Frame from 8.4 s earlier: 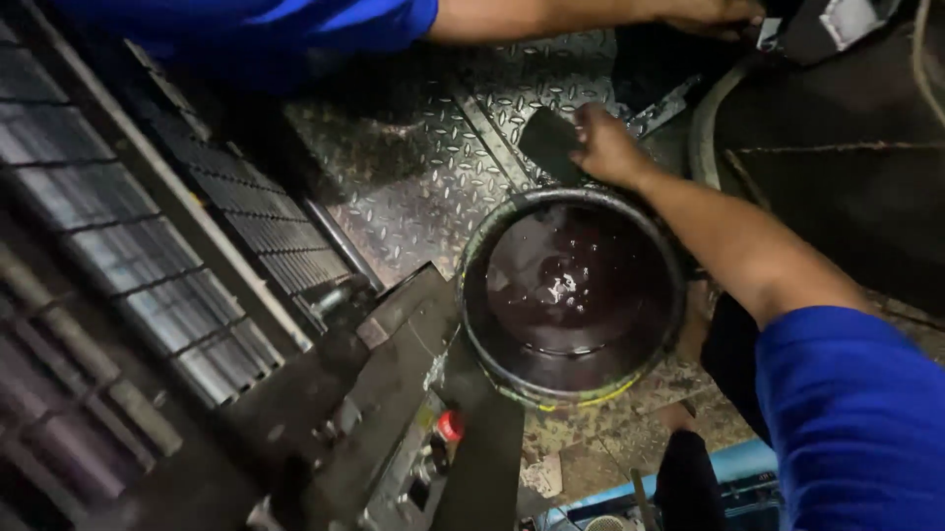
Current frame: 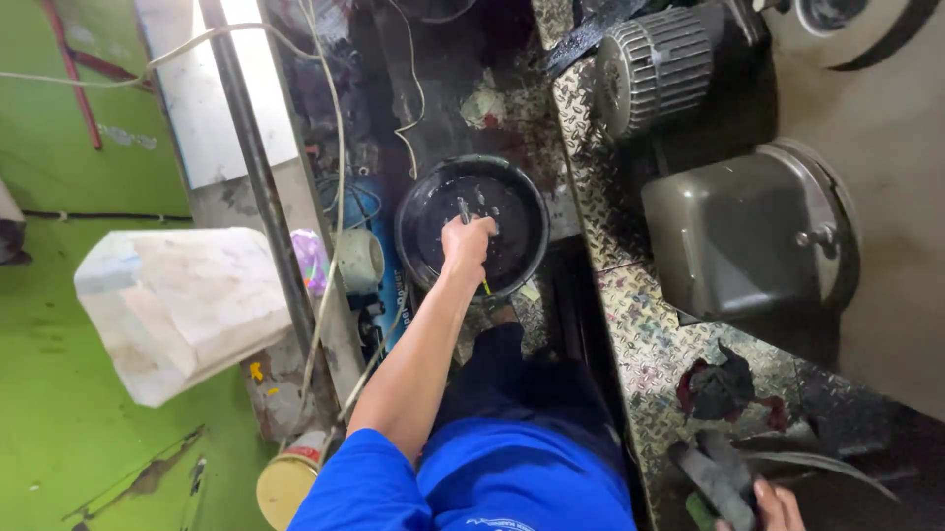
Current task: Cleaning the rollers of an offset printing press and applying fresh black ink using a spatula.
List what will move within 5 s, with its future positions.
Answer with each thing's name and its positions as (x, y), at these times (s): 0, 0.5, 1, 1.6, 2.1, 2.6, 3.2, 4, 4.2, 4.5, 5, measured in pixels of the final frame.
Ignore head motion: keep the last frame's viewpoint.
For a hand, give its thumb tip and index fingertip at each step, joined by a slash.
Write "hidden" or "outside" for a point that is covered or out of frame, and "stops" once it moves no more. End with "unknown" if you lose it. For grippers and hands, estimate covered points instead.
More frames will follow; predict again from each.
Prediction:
black bucket with yellow-marked rim: (472, 229) (452, 181) (460, 107) (468, 26) (469, 47) (476, 57) stops
dark grey sponge: (719, 475) (641, 282) outside outside outside outside outside outside stops
long ink-stained metal blade: (598, 30) (598, 30) (598, 30) (598, 30) (598, 30) (598, 30) (598, 30) (631, 13) outside outside (471, 46)
left hand: (492, 226)/(483, 223) (465, 176)/(456, 173) (469, 100)/(463, 97) (476, 33)/(471, 36) (480, 54)/(478, 55) (453, 97)/(444, 103) (452, 124)/(436, 116) (468, 132)/(458, 124) (469, 135)/(460, 127) (471, 131)/(464, 126) (479, 137)/(472, 130)
right hand: outside/(766, 507) (655, 350)/(698, 300) (593, 78)/(625, 26) (625, 4)/outside (616, 19)/outside outside outside outside/(674, 9) outside/(640, 11) outside (457, 37)/(487, 49)

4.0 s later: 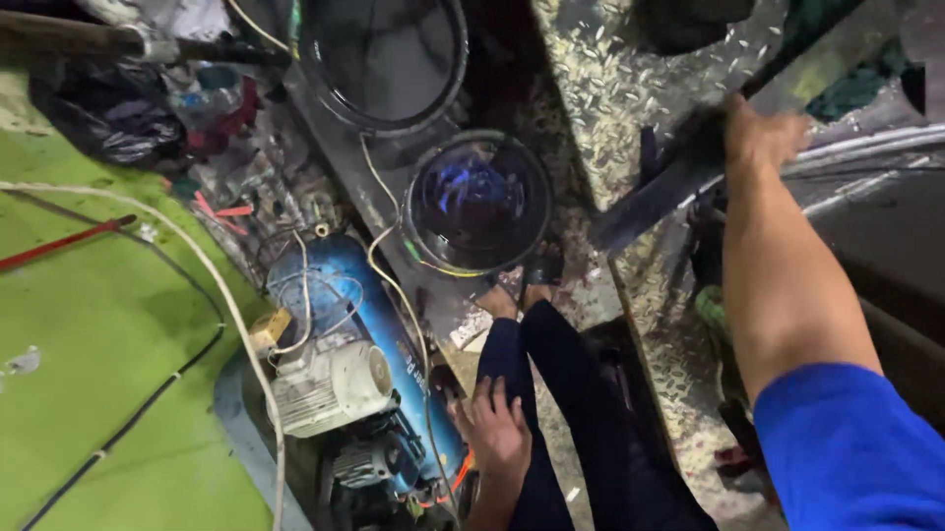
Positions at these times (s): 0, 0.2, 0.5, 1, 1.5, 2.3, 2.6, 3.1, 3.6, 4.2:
long ink-stained metal blade: (731, 140) (722, 145) (607, 180) (475, 208) (421, 215) (477, 195) stops
small white scrap: hidden hidden hidden hidden (496, 203) (496, 203) (505, 203) (545, 215) (523, 222) (312, 213)
left hand: (516, 403)/(495, 382) (516, 400)/(498, 378) (519, 396)/(502, 374) (529, 393)/(513, 375) (529, 395)/(511, 374) (532, 395)/(517, 376) stops
right hand: (729, 108)/(801, 130) (698, 127)/(752, 150) (600, 165)/(634, 167) (454, 206)/(499, 204) (404, 195)/(448, 193) (520, 251)/(511, 233) (510, 241)/(507, 233) (544, 223)/(547, 209) (548, 218)/(547, 203) (372, 221)/(373, 195)

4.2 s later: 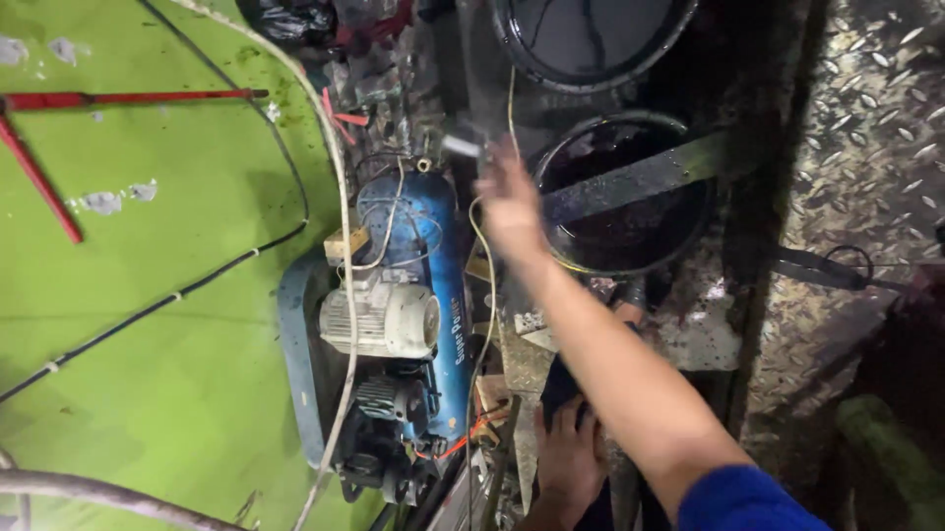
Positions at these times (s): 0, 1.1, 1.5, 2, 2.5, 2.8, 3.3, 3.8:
long ink-stained metal blade: (635, 180) (635, 180) (635, 180) (635, 180) (635, 180) (635, 180) (635, 180) (624, 214)
thin black strip with loop: (820, 268) (820, 271) (790, 281) (700, 288) hidden hidden hidden hidden
left hand: (603, 431)/(593, 407) (618, 430)/(611, 404) (620, 428)/(611, 404) (617, 428)/(606, 404) (627, 450)/(621, 420) (612, 434)/(604, 410) stops
right hand: (505, 176)/(517, 149) (826, 261)/(898, 258) (822, 292)/(835, 292) (715, 294)/(724, 284) (449, 234)/(468, 177) (626, 233)/(633, 230) (649, 197)/(646, 194) (642, 233)/(641, 226)

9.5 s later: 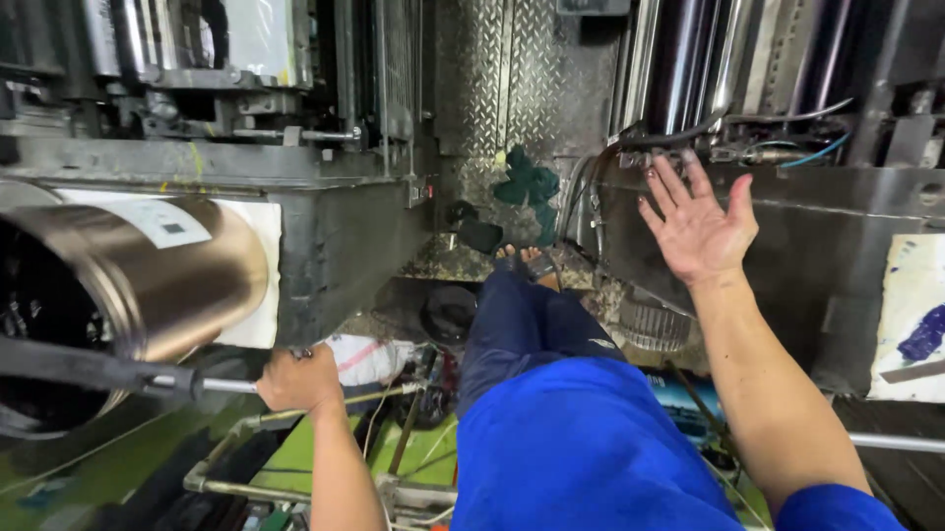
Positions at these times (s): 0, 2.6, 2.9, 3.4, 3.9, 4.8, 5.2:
green rag: (529, 187) (504, 225) (470, 241) (571, 170) (599, 177) (505, 195) (527, 209)
left hand: (305, 331)/(299, 349) (393, 295)/(393, 280) (423, 232)/(463, 215) (489, 208)/(514, 156) (544, 158)/(530, 83) (366, 175)/(448, 169) (485, 163)/(525, 118)
right hand: (751, 172)/(680, 149) (498, 226)/(497, 212) (492, 259)/(468, 228) (614, 252)/(578, 126) (665, 260)/(598, 100) (701, 201)/(584, 165) (596, 192)/(547, 186)

